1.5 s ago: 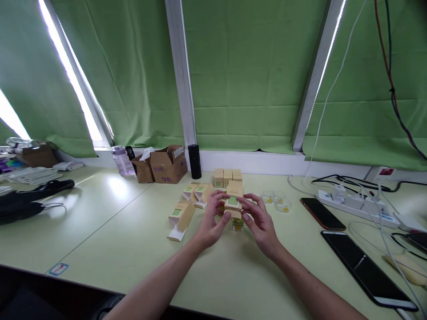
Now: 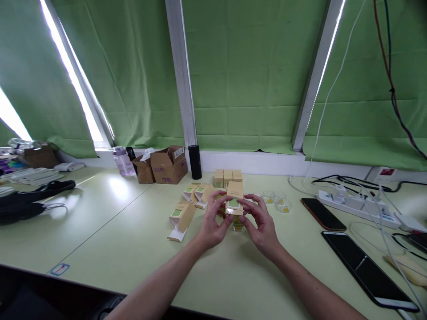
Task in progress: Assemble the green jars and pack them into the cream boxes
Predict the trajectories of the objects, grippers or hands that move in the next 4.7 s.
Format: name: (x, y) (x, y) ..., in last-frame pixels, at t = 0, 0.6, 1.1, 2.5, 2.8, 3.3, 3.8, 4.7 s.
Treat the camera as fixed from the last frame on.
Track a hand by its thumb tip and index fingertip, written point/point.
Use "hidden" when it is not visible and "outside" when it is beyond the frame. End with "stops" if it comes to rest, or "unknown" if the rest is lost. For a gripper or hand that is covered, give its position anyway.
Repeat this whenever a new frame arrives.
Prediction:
cream cardboard box with green label: (235, 197) (234, 197) (234, 197) (224, 194) (221, 197) (229, 206) (239, 221) (238, 226)
small clear jar with green lid: (238, 224) (238, 224) (238, 224) (238, 224) (238, 224) (243, 215) (252, 212) (249, 211)
left hand: (233, 215)/(232, 200) (232, 213)/(233, 203) (232, 211)/(232, 203) (225, 204)/(213, 192) (220, 202)/(209, 190) (227, 212)/(218, 193) (233, 227)/(236, 209) (230, 213)/(234, 206)
right hand: (242, 214)/(239, 201) (242, 213)/(239, 203) (243, 212)/(238, 202) (240, 228)/(226, 215) (244, 219)/(239, 206) (248, 222)/(245, 211) (254, 218)/(250, 209) (255, 219)/(250, 210)

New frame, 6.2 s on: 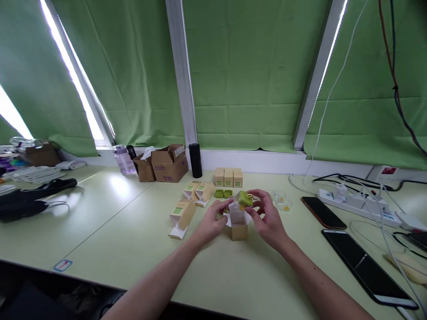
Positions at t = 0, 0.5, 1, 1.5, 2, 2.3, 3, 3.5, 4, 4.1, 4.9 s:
small clear jar with green lid: (244, 201) (241, 209) (239, 217) (238, 219) (237, 221) (236, 222) (237, 223) stops
right hand: (247, 207)/(249, 194) (245, 214)/(244, 203) (246, 224)/(238, 214) (245, 226)/(240, 220) (241, 219)/(239, 223) (241, 219)/(240, 224) (241, 218)/(238, 224) (251, 204)/(247, 205) (252, 216)/(246, 203) (251, 216)/(246, 203) (244, 213)/(244, 204)

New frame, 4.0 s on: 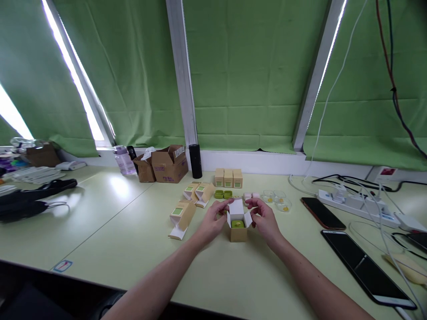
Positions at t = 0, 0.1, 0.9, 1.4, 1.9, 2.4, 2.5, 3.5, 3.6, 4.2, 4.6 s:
left hand: (227, 216)/(234, 202) (228, 216)/(233, 202) (231, 219)/(232, 204) (231, 219)/(232, 205) (231, 218)/(228, 205) (230, 218)/(231, 213) (230, 219)/(231, 215) (231, 218)/(231, 219) (232, 220)/(232, 221) (231, 225)/(231, 227) (231, 227)/(230, 230)
right hand: (252, 216)/(246, 204) (251, 217)/(246, 204) (244, 214)/(244, 204) (240, 216)/(242, 207) (240, 216)/(241, 210) (240, 216)/(242, 212) (240, 217)/(242, 212) (245, 222)/(244, 224) (245, 223)/(244, 224) (246, 225)/(247, 229) (247, 227)/(249, 232)

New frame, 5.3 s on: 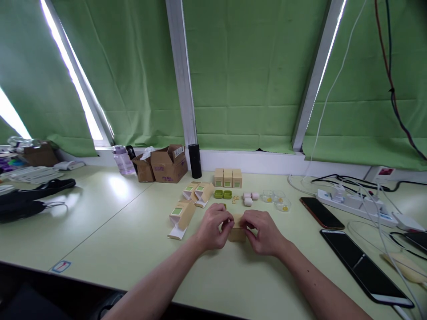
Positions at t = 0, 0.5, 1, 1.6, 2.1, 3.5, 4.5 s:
cream cardboard box with green label: (237, 228) (237, 224) (237, 223) (239, 222) (239, 221) (253, 180) (248, 181)
left hand: (231, 222)/(231, 226) (225, 213)/(222, 224) (223, 216)/(231, 211) (225, 220)/(230, 221) (223, 217)/(228, 220) (223, 219)/(227, 223) (225, 220)/(230, 223)
right hand: (248, 232)/(245, 231) (252, 219)/(247, 213) (249, 228)/(244, 219) (253, 219)/(249, 211) (255, 226)/(253, 223) (257, 181)/(254, 175) (252, 191)/(247, 184)

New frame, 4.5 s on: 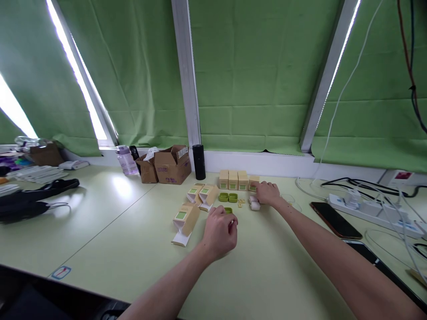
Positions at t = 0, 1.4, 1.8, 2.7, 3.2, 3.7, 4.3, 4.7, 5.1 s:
green square jar lid: (228, 211) (228, 211) (228, 211) (237, 213) (245, 214) (244, 212) (246, 215) stops
left hand: (231, 225)/(236, 228) (224, 215)/(228, 216) (220, 214)/(224, 206) (229, 220)/(234, 207) (235, 220)/(240, 211) (237, 216)/(237, 208) (237, 215)/(237, 219) (235, 215)/(238, 205) (237, 223)/(245, 203)
right hand: (258, 194)/(253, 187) (255, 203)/(250, 199) (247, 230)/(243, 225) (251, 224)/(245, 213) (248, 223)/(247, 207) (248, 224)/(249, 207) (248, 223)/(249, 210) stops

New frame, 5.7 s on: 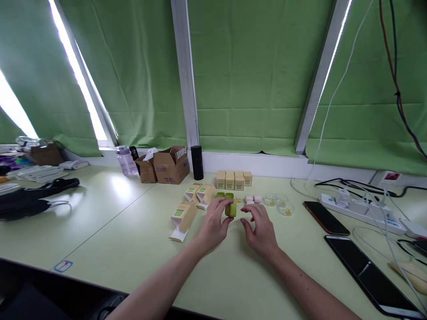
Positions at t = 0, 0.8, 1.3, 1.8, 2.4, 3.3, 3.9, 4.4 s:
green square jar lid: (230, 210) (226, 204) (226, 203) (230, 206) (233, 208) (236, 213) (237, 217) (238, 217)
small gold insert piece: hidden hidden hidden (246, 208) (248, 207) (244, 214) (242, 217) (242, 217)
left hand: (228, 217)/(233, 204) (226, 212)/(224, 198) (228, 212)/(224, 196) (230, 214)/(229, 199) (233, 216)/(232, 201) (236, 221)/(237, 206) (238, 224)/(241, 209) (238, 225)/(241, 210)
right hand: (245, 220)/(241, 211) (237, 216)/(234, 209) (244, 223)/(236, 225) (249, 208)/(245, 205) (252, 204)/(249, 208) (246, 216)/(241, 213) (245, 217)/(240, 217) (245, 217)/(241, 219)

